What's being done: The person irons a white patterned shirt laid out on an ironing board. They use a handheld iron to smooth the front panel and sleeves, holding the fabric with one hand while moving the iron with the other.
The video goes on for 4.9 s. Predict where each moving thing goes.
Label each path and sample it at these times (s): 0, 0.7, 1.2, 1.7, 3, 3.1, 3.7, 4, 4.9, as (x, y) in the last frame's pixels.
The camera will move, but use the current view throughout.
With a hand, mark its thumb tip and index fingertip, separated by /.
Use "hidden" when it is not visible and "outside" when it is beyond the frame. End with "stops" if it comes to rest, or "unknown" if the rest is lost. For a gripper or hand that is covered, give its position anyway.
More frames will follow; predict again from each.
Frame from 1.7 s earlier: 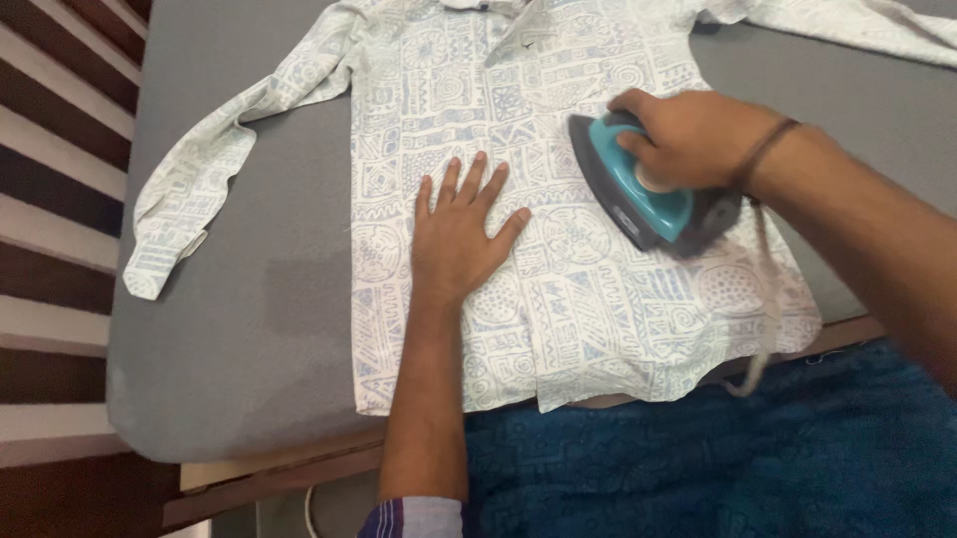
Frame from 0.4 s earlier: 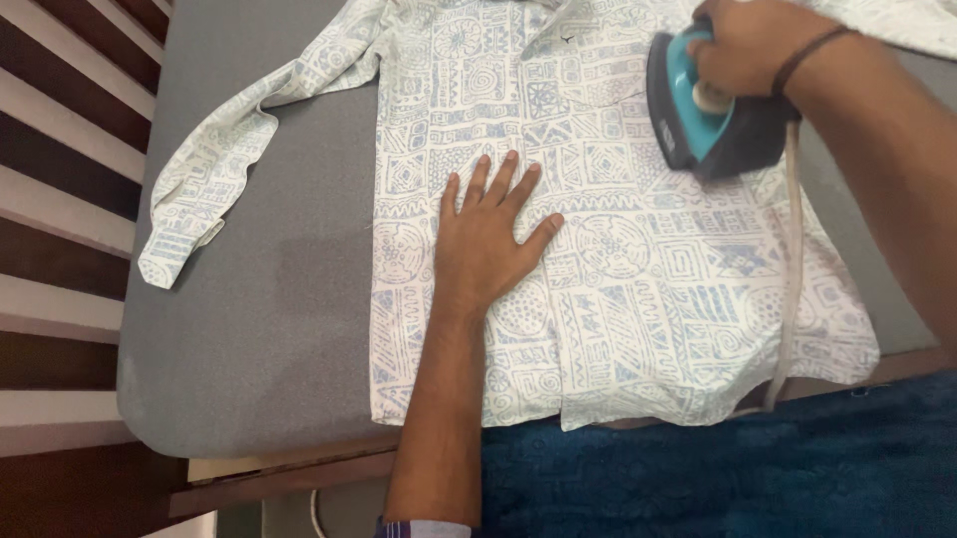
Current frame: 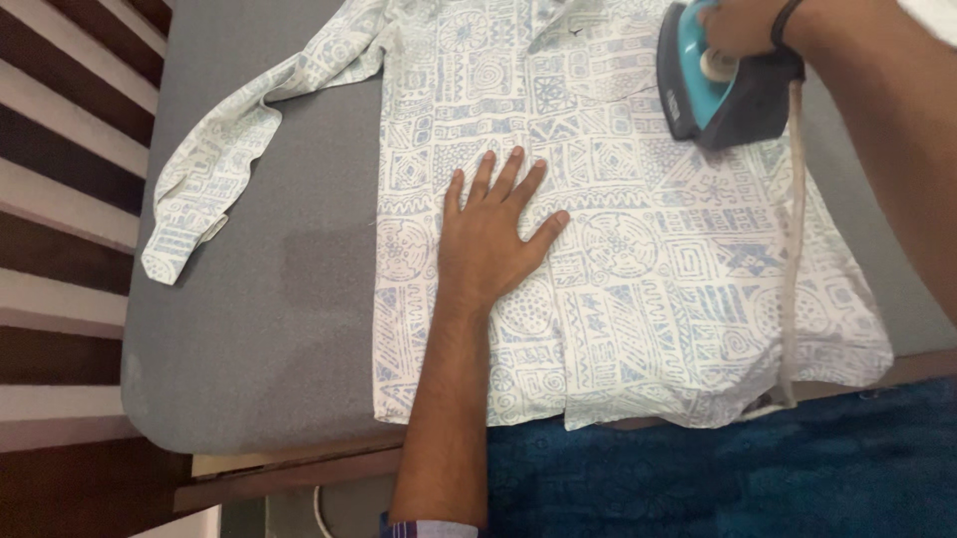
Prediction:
teal and grey iron: (721, 78) (751, 148) (745, 140) (781, 265) outside outside outside outside (791, 221)
white patterned shirt: (574, 199) (574, 199) (574, 199) (574, 199) (649, 198) (661, 197) (694, 202) (724, 194) (657, 193)
left hand: (565, 216)/(539, 161) (564, 219)/(538, 166) (564, 221)/(538, 167) (561, 223)/(535, 170) (680, 255)/(621, 179) (744, 238)/(691, 154) outside outside/(954, 181) (520, 264)/(512, 210)
right hand: (714, 43)/(736, 31) (733, 97)/(742, 52) (727, 97)/(738, 51) (770, 222)/(767, 162) outside outside unknown

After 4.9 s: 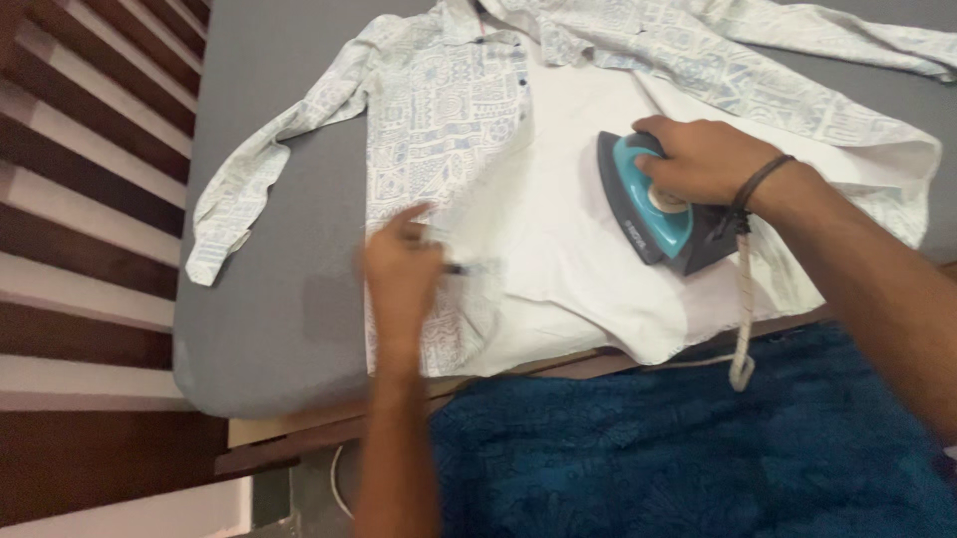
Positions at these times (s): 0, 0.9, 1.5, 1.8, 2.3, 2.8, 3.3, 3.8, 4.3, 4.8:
teal and grey iron: (662, 202) (642, 231) (587, 156) (598, 212) (531, 147) (537, 221) (493, 133) (485, 205) (461, 153) (470, 248)
white patterned shirt: (556, 187) (458, 185) stops
left hand: (433, 255)/(427, 211) (493, 234)/(461, 197) (455, 235)/(431, 195) (416, 237)/(390, 199) (413, 233)/(384, 198) (410, 237)/(379, 200) (413, 239)/(382, 201) (409, 236)/(377, 198) (413, 235)/(381, 198) (394, 232)/(378, 200)
right hand: (641, 165)/(642, 123) (599, 186)/(615, 159) (558, 110)/(576, 91) (560, 167)/(579, 146) (490, 102)/(509, 83) (503, 178)/(521, 158) (459, 95)/(473, 88) (442, 161)/(470, 141) (427, 107)/(445, 107) (426, 214)/(448, 189)

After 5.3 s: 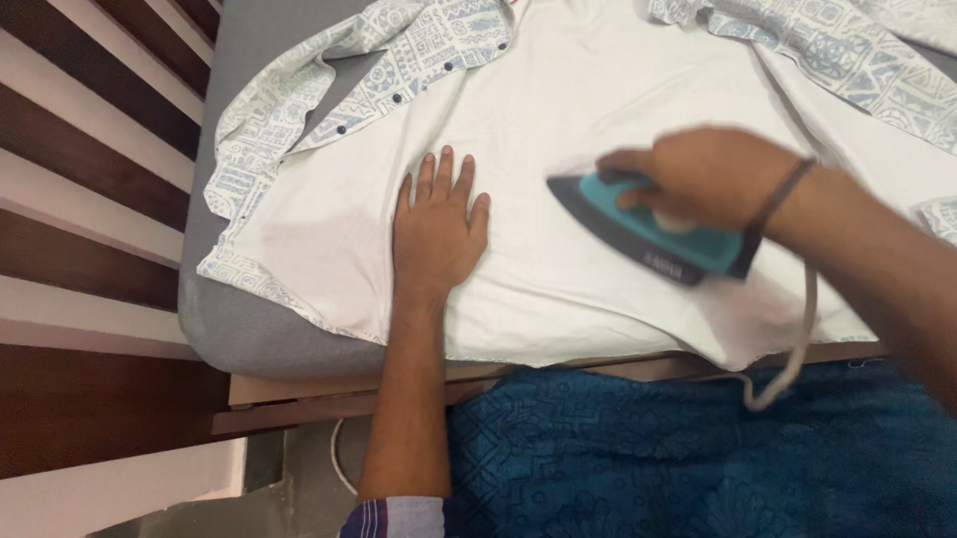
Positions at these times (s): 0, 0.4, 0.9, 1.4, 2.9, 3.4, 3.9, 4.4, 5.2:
teal and grey iron: (658, 221) (646, 145) (810, 230) (647, 249) (797, 272) (634, 289) (733, 245) (632, 205) (586, 160)
right hand: (624, 205)/(607, 169) (606, 121)/(627, 86) (783, 211)/(797, 174) (612, 237)/(619, 210) (780, 261)/(785, 229) (606, 282)/(611, 250) (702, 225)/(724, 194) (599, 178)/(622, 160) (546, 129)/(576, 112)

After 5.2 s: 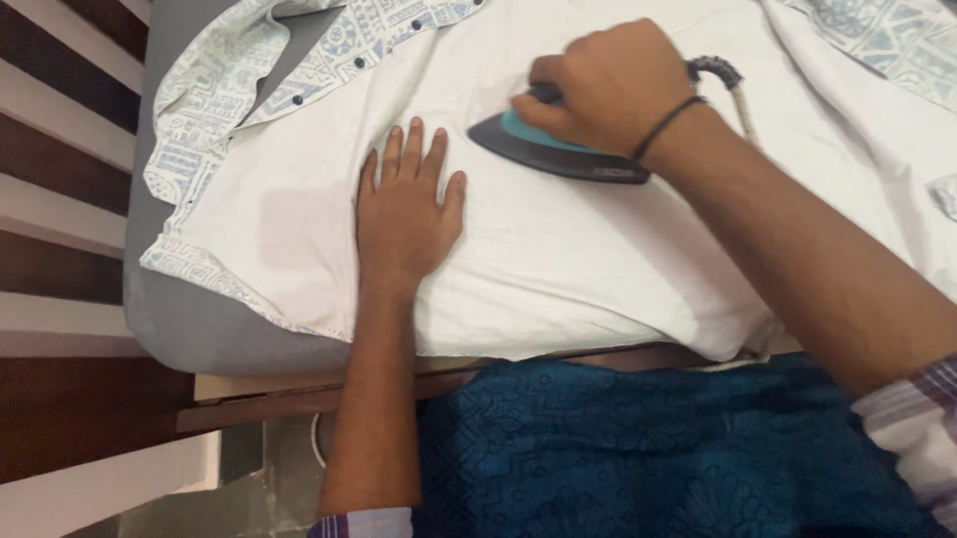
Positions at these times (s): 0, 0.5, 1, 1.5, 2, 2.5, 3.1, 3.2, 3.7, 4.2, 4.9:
teal and grey iron: (565, 139) (551, 127) (812, 102) (667, 84) (540, 87) (718, 123) (643, 37) (649, 47) (678, 94) (719, 162) (633, 138)
right hand: (521, 105)/(553, 86) (507, 93)/(537, 72) (787, 54)/(829, 27) (635, 37)/(666, 21) (496, 48)/(521, 27) (689, 90)/(719, 64) outside unknown

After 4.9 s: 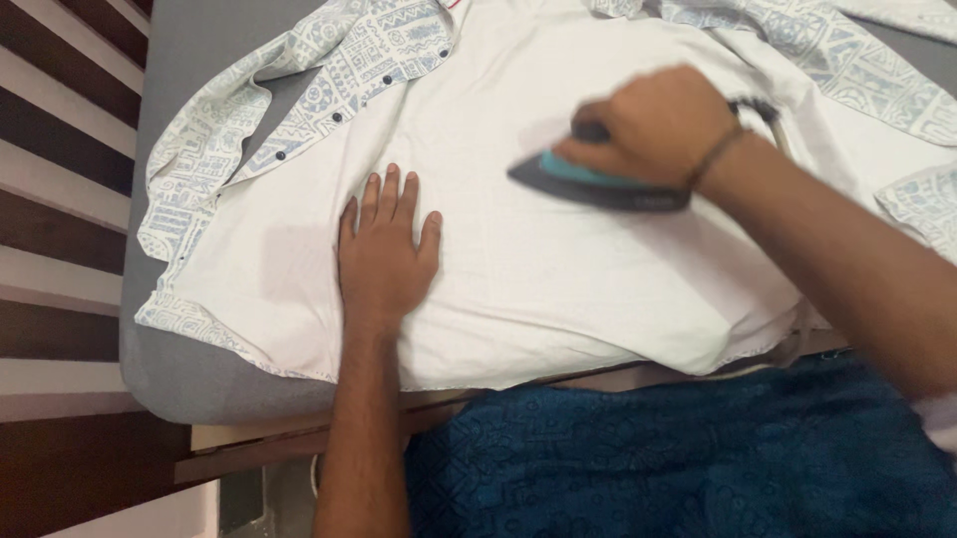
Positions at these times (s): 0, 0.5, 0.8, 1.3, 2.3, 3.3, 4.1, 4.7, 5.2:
teal and grey iron: (603, 173) (628, 254) (554, 167) (697, 218) (690, 287) (703, 313) (749, 239) (560, 179) (722, 181)
right hand: (565, 154)/(595, 135) (589, 242)/(619, 211) (505, 142)/(542, 121) (664, 206)/(686, 171) (664, 294)/(666, 248) (680, 323)/(690, 279) (714, 216)/(745, 186) (526, 156)/(561, 133) (686, 148)/(722, 119)

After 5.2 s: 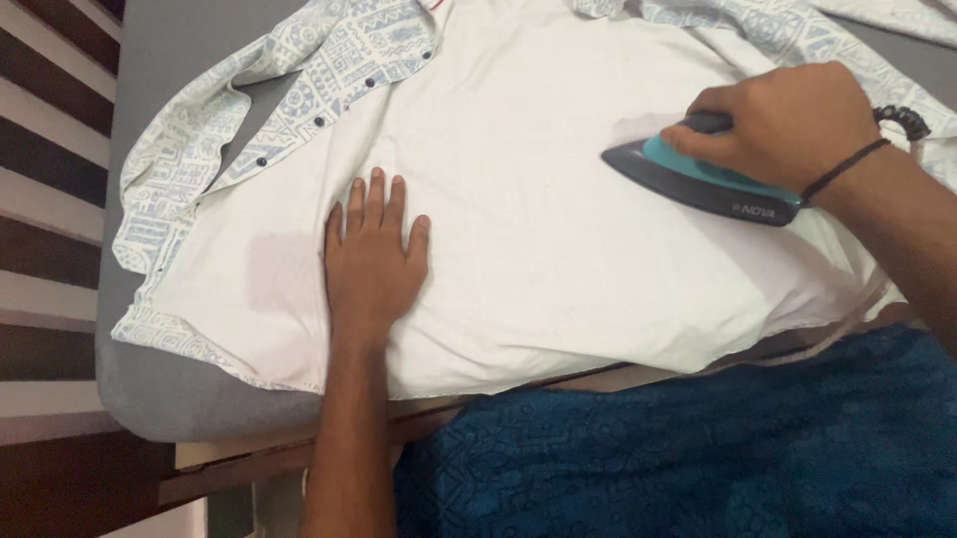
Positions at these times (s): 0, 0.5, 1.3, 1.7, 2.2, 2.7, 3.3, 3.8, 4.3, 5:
teal and grey iron: (706, 176) (617, 79) (468, 141) (482, 122) (567, 226) (613, 114) (668, 192) (689, 128) (763, 193) (750, 142)
right hand: (669, 145)/(703, 115) (572, 29)/(613, 18) (418, 105)/(456, 90) (432, 81)/(467, 68) (521, 205)/(558, 181) (567, 74)/(609, 59) (633, 158)/(668, 142) (647, 80)/(689, 62) (735, 149)/(760, 105) (717, 93)/(746, 65)

